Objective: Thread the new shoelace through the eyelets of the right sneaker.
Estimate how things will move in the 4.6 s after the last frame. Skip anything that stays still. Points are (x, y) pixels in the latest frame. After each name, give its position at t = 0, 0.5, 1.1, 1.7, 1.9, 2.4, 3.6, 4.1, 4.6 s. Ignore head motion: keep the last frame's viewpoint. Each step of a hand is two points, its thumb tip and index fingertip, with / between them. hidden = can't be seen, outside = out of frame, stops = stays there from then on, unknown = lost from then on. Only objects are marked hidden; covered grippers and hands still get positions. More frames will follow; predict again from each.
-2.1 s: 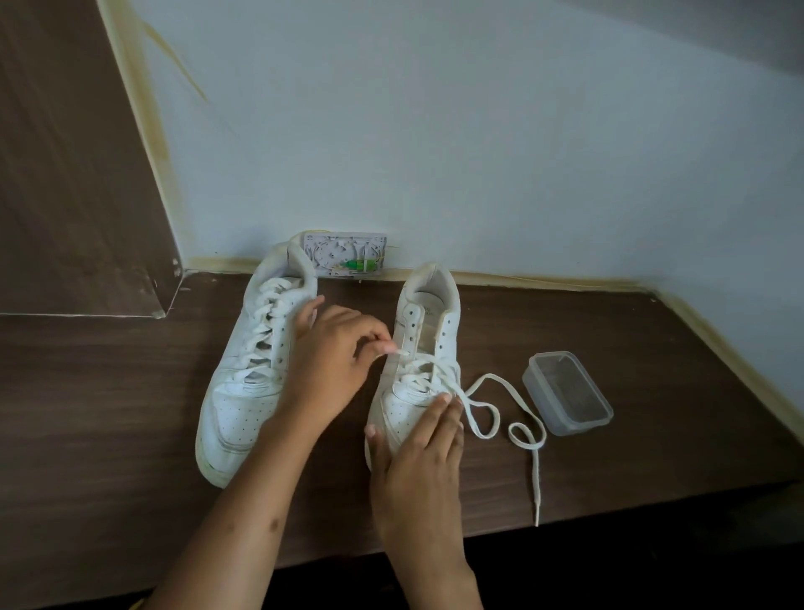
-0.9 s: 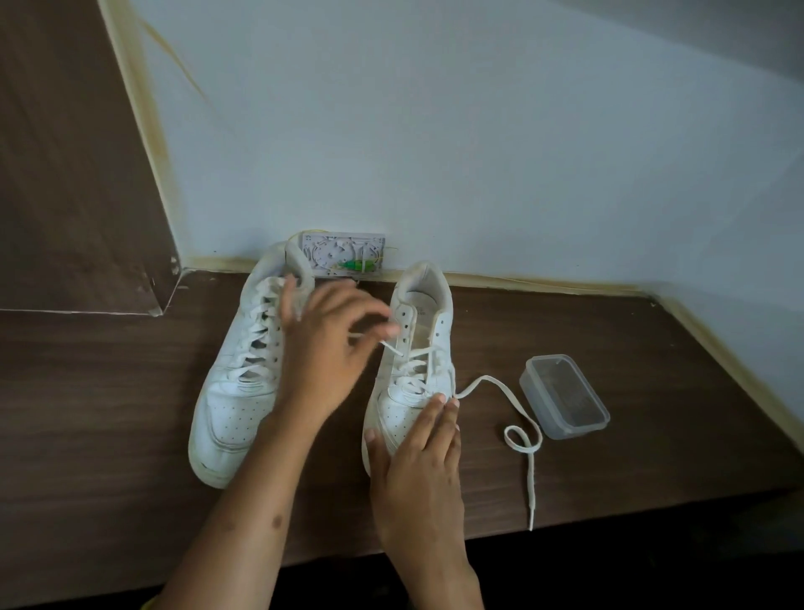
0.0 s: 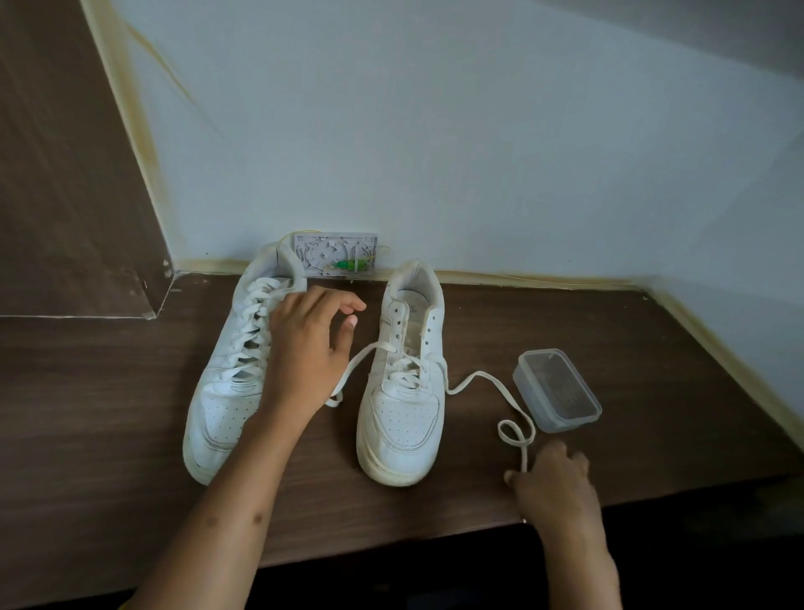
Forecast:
white shoelace: (410, 369) (450, 374) (422, 370) (411, 363) (406, 359) (401, 357) (395, 358) (394, 348) (391, 348)
left hand: (349, 321)/(358, 308) (450, 384)/(448, 368) (421, 353)/(418, 353) (384, 332)/(387, 324) (387, 338)/(389, 328) (387, 340)/(388, 331) (331, 301)/(327, 286) (312, 294)/(308, 289) (323, 297)/(314, 290)
right hand: (507, 475)/(540, 460) (467, 381)/(478, 373) (432, 370)/(429, 361) (433, 343)/(426, 336) (420, 345)/(411, 330) (410, 346)/(400, 327) (410, 401)/(438, 432) (408, 401)/(443, 432) (410, 400)/(445, 433)

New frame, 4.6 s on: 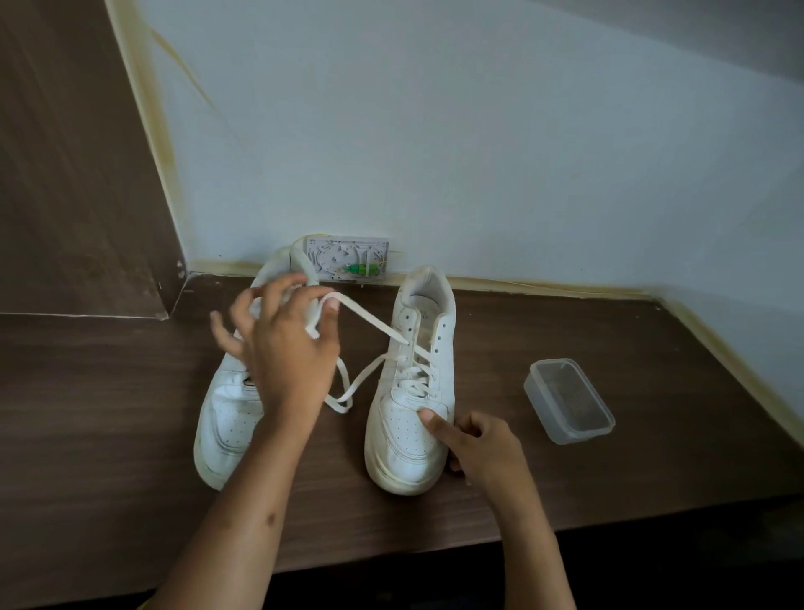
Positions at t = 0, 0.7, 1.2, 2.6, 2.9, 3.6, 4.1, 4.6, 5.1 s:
white shoelace: (402, 355) (406, 364) (416, 373) (423, 378) (396, 360) (420, 347) (410, 348) (417, 362) (425, 365)
left hand: (337, 302)/(327, 295) (401, 374)/(384, 376) (419, 361)/(441, 349) (415, 342)/(410, 344) (331, 295)/(328, 304) (402, 328)/(415, 323) (340, 288)/(351, 305) (400, 329)/(410, 302) (430, 334)/(433, 324)
right hand: (421, 408)/(456, 442) (420, 405)/(458, 440) (406, 399)/(405, 373) (454, 378)/(441, 381) (487, 387)/(475, 396) (392, 358)/(429, 304) (445, 366)/(440, 367) (459, 368)/(458, 353) (458, 348)/(469, 332)

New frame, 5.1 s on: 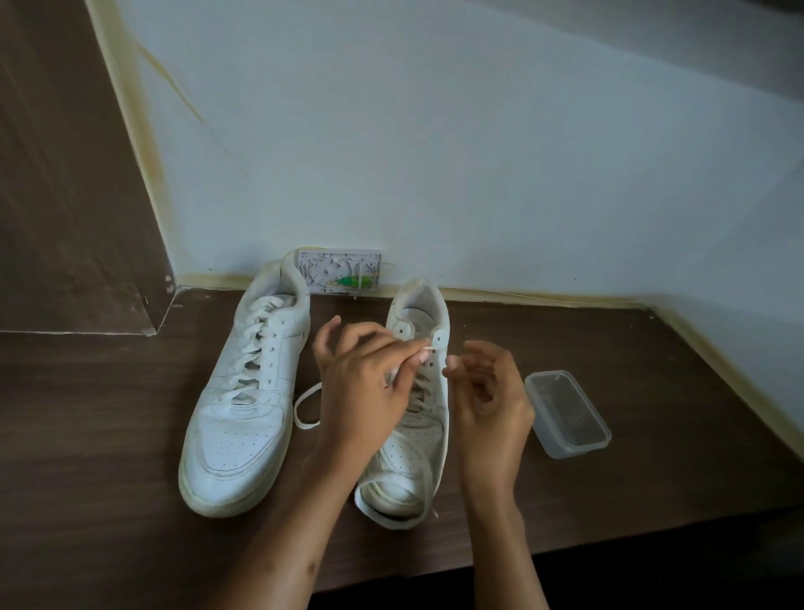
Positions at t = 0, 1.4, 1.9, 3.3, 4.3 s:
left hand: (422, 350)/(425, 339) (419, 371)/(423, 371) (361, 372)/(409, 323) (366, 368)/(412, 331) (403, 367)/(397, 377)
right hand: (451, 364)/(462, 347) (444, 369)/(433, 361) (560, 379)/(556, 377) (508, 371)/(528, 361) (436, 377)/(438, 364)

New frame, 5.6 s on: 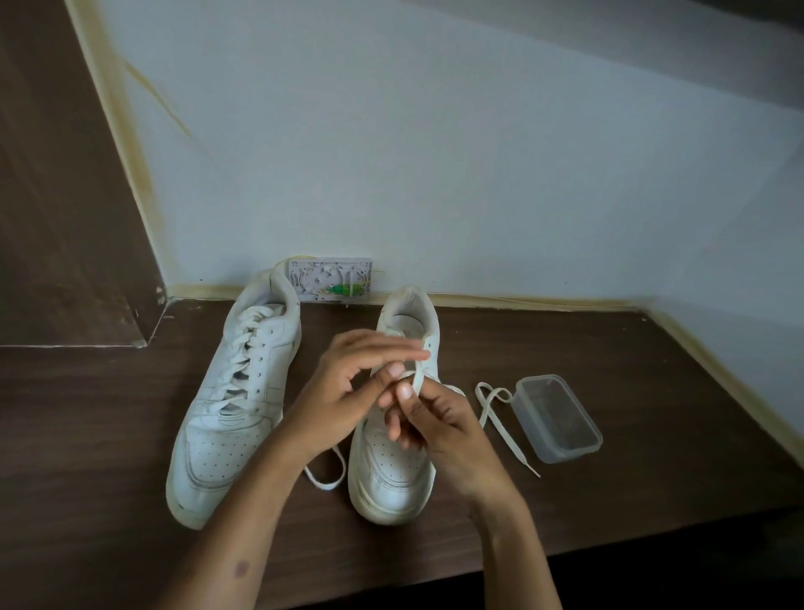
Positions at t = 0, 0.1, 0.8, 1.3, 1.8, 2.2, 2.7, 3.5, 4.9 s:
white sneaker: (396, 410) (396, 410) (396, 410) (396, 410) (396, 410) (396, 410) (396, 410) (393, 430) (393, 432)
white shoelace: (418, 379) (422, 387) (420, 395) (395, 368) (411, 394) (406, 376) (407, 384) (401, 407) (411, 396)
left hand: (404, 363)/(426, 354) (409, 371)/(423, 367) (426, 383)/(429, 378) (306, 314)/(309, 317) (414, 383)/(418, 375) (386, 360)/(384, 349) (404, 363)/(405, 362) (404, 367)/(399, 368) (390, 354)/(406, 348)
right hand: (401, 385)/(377, 402) (407, 390)/(385, 408) (429, 398)/(418, 404) (451, 402)/(448, 416) (422, 390)/(422, 385) (444, 388)/(436, 379) (424, 378)/(432, 367) (417, 400)/(427, 413) (466, 375)/(461, 374)

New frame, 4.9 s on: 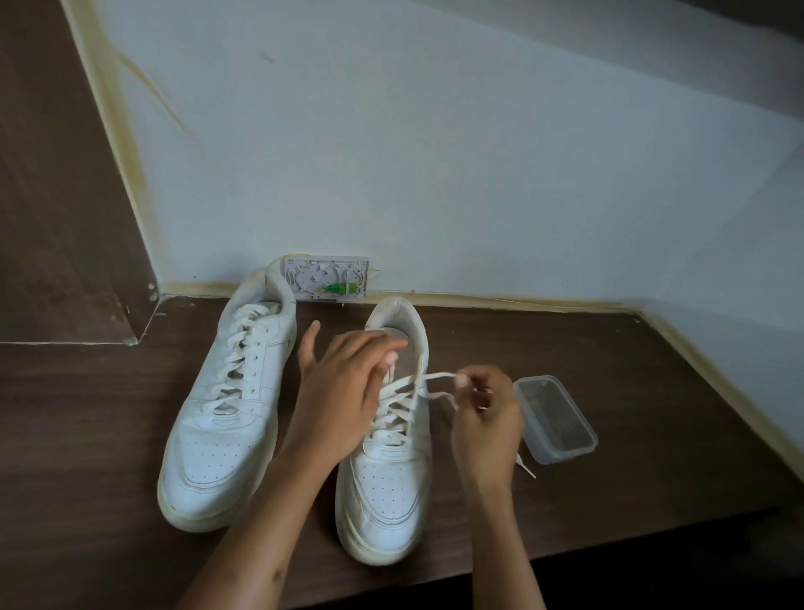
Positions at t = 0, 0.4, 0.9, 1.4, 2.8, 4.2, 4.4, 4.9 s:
white shoelace: (407, 396) (398, 401) (411, 394) (415, 387) (409, 407) (401, 402) (404, 389) (417, 376)
left hand: (387, 354)/(403, 348) (353, 359)/(396, 342) (351, 363)/(387, 340) (358, 361)/(388, 343) (387, 360)/(394, 359) (406, 364)/(405, 383) (383, 354)/(381, 388) (353, 341)/(364, 348)
right hand: (463, 376)/(458, 375) (435, 377)/(438, 370) (489, 375)/(498, 368) (500, 378)/(507, 378) (411, 439)/(426, 435) (410, 389)/(395, 371) (454, 377)/(446, 372) (530, 380)/(527, 370)

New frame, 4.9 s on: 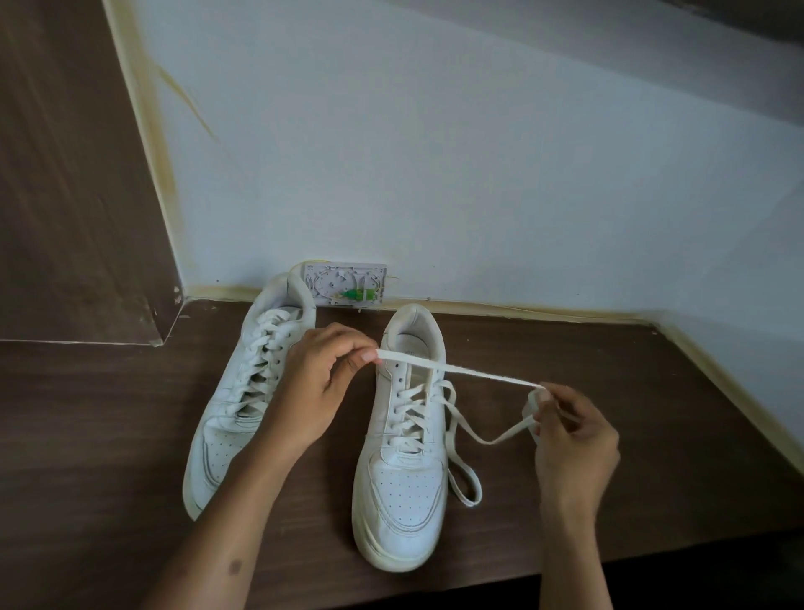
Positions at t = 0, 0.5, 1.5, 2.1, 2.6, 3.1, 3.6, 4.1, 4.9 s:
white shoelace: (436, 384) (416, 401) (402, 399) (412, 399) (411, 405) (410, 407) (410, 406) (408, 404) (423, 409)
left hand: (374, 347)/(384, 355) (413, 378)/(419, 346) (391, 385)/(401, 355) (386, 366)/(385, 369) (404, 385)/(398, 380) (398, 382)/(396, 378) (395, 375)/(395, 368) (355, 349)/(361, 344) (347, 370)/(401, 338)
right hand: (548, 391)/(545, 381) (416, 401)/(423, 360) (418, 386)/(403, 373) (429, 397)/(458, 404) (389, 466)/(441, 487) (389, 467)/(437, 483) (388, 468)/(437, 482) (443, 445)/(468, 478) (474, 486)/(474, 476)

